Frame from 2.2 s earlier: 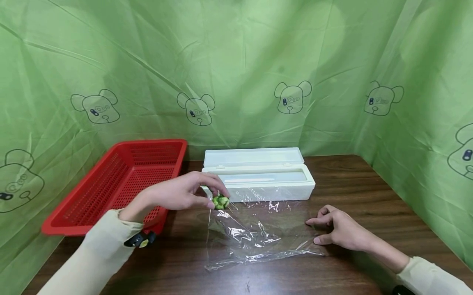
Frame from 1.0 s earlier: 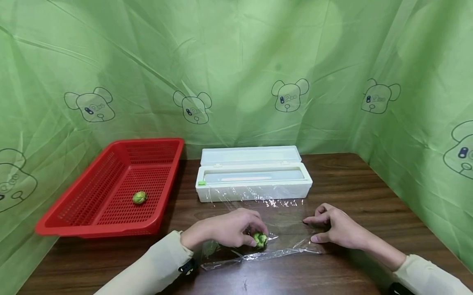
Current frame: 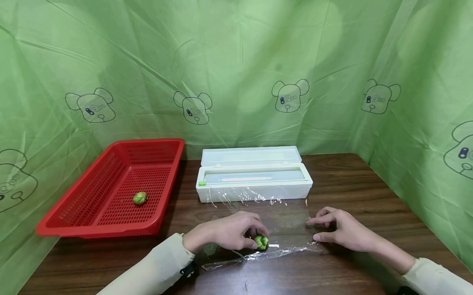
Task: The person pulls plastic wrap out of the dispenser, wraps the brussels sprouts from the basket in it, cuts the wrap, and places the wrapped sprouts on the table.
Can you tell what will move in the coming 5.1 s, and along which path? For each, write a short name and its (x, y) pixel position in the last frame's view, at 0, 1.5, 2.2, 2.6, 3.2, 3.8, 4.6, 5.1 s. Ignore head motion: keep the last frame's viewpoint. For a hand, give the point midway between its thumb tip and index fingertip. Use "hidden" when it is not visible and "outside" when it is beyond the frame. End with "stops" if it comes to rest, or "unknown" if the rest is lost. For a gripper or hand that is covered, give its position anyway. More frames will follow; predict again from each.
green brussels sprout: (261, 243) (261, 243) (259, 234) stops
clear plastic wrap sheet: (266, 229) (259, 224) (259, 220) (258, 220) (261, 218) stops
left hand: (262, 245) (221, 258) (223, 241) (244, 238) (260, 235) stops
right hand: (310, 233) (305, 252) (300, 238) (300, 234) (279, 234) (273, 236) (264, 236) (261, 235)

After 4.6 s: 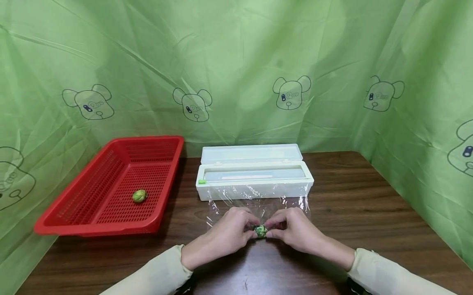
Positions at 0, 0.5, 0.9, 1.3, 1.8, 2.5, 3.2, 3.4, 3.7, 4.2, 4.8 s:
green brussels sprout: (260, 231) (260, 231) (260, 229) (257, 226) (257, 225) (259, 222) (256, 219) (257, 218) (257, 216) (257, 214) (257, 210)
clear plastic wrap sheet: (261, 216) (261, 214) (260, 214) (258, 212) (259, 210) (259, 208) (257, 207) stops
left hand: (258, 233) (258, 232) (258, 231) (257, 230) (256, 230) (257, 225) (255, 222) (255, 222) (254, 218) (256, 214) (254, 213)
right hand: (264, 235) (261, 234) (260, 233) (259, 230) (259, 228) (258, 225) (258, 221) (258, 220) (257, 219) (258, 216) (256, 210)

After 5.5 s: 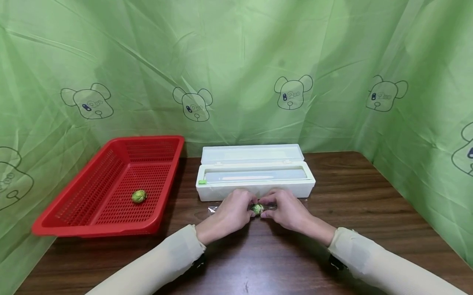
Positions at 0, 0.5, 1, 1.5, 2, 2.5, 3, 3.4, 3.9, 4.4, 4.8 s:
clear plastic wrap sheet: (257, 205) (257, 205) (257, 205) (256, 206) (251, 208) stops
left hand: (254, 212) (254, 213) (254, 213) (252, 212) (241, 205) (203, 186) stops
right hand: (258, 211) (259, 212) (259, 212) (259, 212) (260, 212) (241, 197) (210, 183) (198, 182) (199, 179) (198, 183) (200, 183)

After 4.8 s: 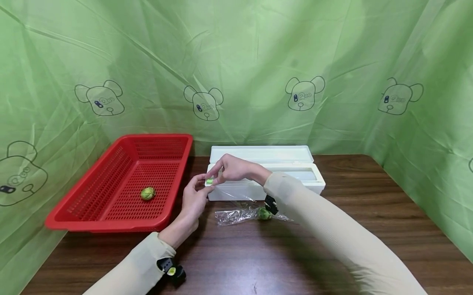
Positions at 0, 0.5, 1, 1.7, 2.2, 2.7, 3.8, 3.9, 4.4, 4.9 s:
green slide cutter of the wrap dispenser: (209, 182) (210, 182) (212, 181) (221, 181) (225, 181) (229, 181) (247, 181) (249, 181) (258, 181) (263, 181)
right hand: (209, 182) (207, 184) (209, 185) (219, 184) (224, 185) (228, 185) (246, 185) (247, 185) (257, 184) (261, 184)

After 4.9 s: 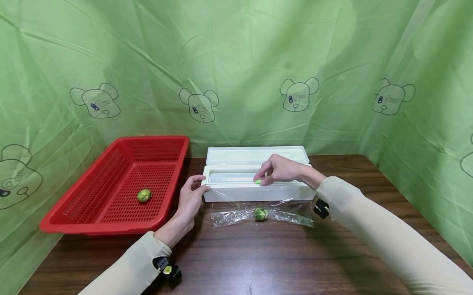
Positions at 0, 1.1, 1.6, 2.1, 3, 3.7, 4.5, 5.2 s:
green slide cutter of the wrap dispenser: (259, 182) (279, 181) (286, 181) (290, 182) (307, 180) (313, 181) stops
right hand: (257, 184) (279, 184) (286, 184) (290, 183) (307, 183) (311, 183) (310, 187) (310, 187)

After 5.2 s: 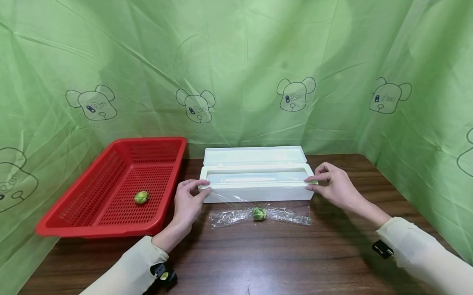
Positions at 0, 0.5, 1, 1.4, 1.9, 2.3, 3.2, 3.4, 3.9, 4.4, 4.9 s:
left hand: (208, 188) (208, 189) (207, 191) (207, 194) (208, 198) (208, 200) (209, 215) (211, 215) (214, 216) (219, 224) (235, 214)
right hand: (307, 187) (309, 188) (310, 194) (310, 195) (310, 199) (311, 202) (309, 213) (308, 213) (305, 213) (305, 216) (289, 214)

